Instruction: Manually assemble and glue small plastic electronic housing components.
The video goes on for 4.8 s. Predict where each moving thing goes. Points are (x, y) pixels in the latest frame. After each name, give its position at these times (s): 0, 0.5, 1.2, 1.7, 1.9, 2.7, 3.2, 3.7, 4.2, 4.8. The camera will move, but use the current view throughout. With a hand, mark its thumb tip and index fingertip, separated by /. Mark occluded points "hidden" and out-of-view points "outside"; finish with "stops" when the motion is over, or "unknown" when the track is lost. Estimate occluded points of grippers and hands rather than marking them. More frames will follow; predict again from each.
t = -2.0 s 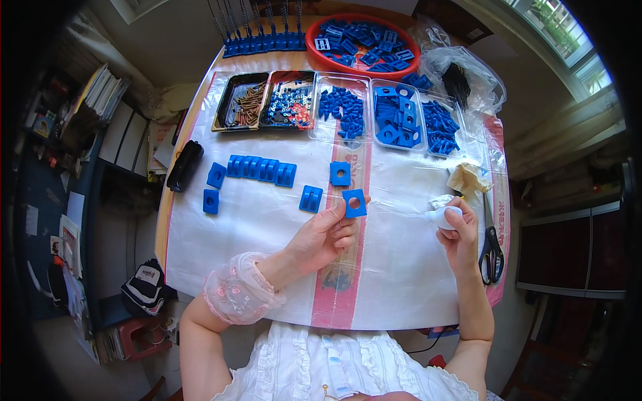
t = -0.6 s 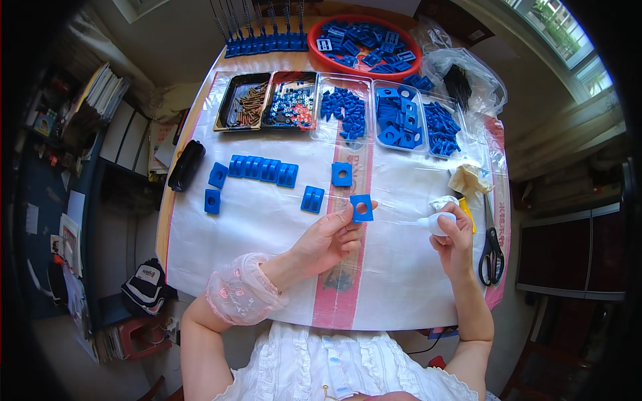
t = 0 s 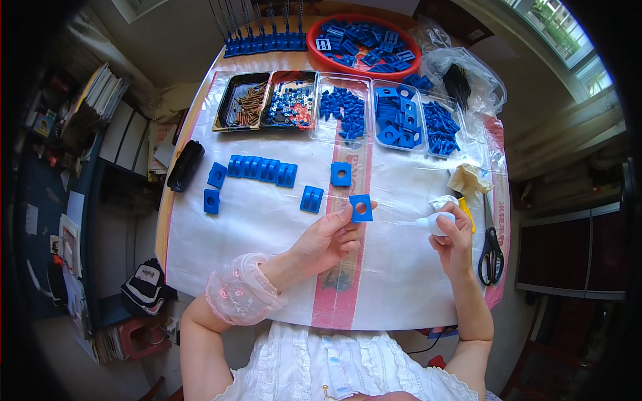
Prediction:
small white glue bottle: (439, 224) (440, 224) (448, 209) (472, 196) (471, 191) (429, 176) stops
left hand: (348, 202)/(375, 207) (349, 201)/(375, 207) (348, 201)/(373, 206) (347, 203)/(371, 207) (346, 203)/(369, 206) (344, 203)/(369, 207) (346, 203)/(370, 207) (345, 204)/(370, 208) (340, 202)/(365, 205) (339, 200)/(361, 205)
right hand: (441, 217)/(443, 220) (441, 217)/(444, 220) (460, 205)/(454, 204) (467, 197)/(469, 185) (462, 192)/(466, 177) (422, 181)/(432, 172) (420, 182)/(427, 167) (405, 238)/(411, 205) (352, 236)/(350, 188) (354, 231)/(346, 190)

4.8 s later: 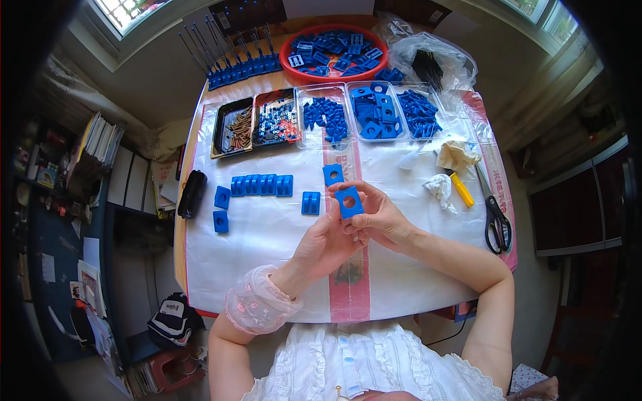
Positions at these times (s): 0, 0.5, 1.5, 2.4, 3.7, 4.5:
blue square plate with round hole: (349, 203) (354, 199) (368, 237) (392, 203) (372, 208) (395, 185)
blue slotted plastic housing: (311, 204) (311, 204) (311, 204) (311, 204) (354, 207) (358, 211)
left hand: (333, 198)/(354, 198) (332, 197)/(361, 198) (365, 230)/(381, 223) (356, 227)/(352, 230) (339, 201)/(360, 206) (348, 208)/(364, 200)
right hand: (350, 222)/(337, 188) (353, 223)/(343, 188) (385, 228)/(373, 207) (397, 219)/(398, 193) (378, 219)/(375, 197) (401, 201)/(400, 174)

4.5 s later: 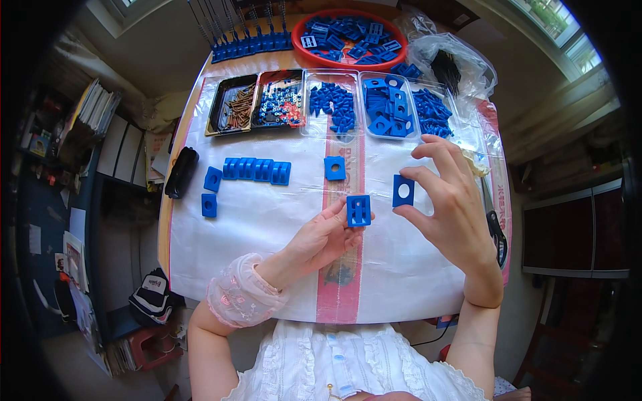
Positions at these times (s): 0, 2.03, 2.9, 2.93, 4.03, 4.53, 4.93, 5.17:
blue square plate with round hole: (403, 190) hidden (403, 197) (403, 197) (402, 198) (381, 213) (365, 216) (364, 216)
blue slotted plastic housing: (358, 211) (341, 229) (347, 220) (346, 219) (355, 218) stops
left hand: (348, 206)/(365, 199) (347, 209)/(355, 222) (353, 225)/(361, 208) (352, 223)/(360, 209) (343, 201)/(370, 207) (349, 209)/(370, 206) (350, 214)/(368, 211) (351, 215)/(368, 211)

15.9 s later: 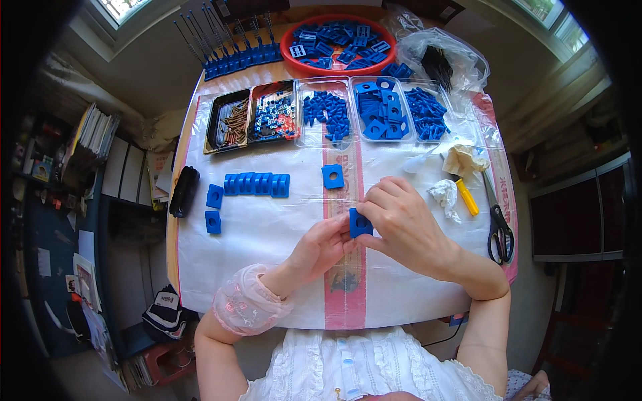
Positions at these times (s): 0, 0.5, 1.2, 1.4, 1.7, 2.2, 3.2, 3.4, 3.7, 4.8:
left hand: (340, 215)/(363, 211) (348, 222)/(360, 210) (347, 226)/(359, 221) (347, 225)/(361, 222) (346, 225)/(360, 222) (349, 223)/(362, 217) (356, 228)/(370, 221) stops
right hand: (370, 233)/(374, 217) (369, 232)/(372, 216) (363, 238)/(367, 220) (362, 238)/(367, 219) (361, 239)/(364, 218) (380, 209)/(379, 185) (371, 226)/(366, 212) stops

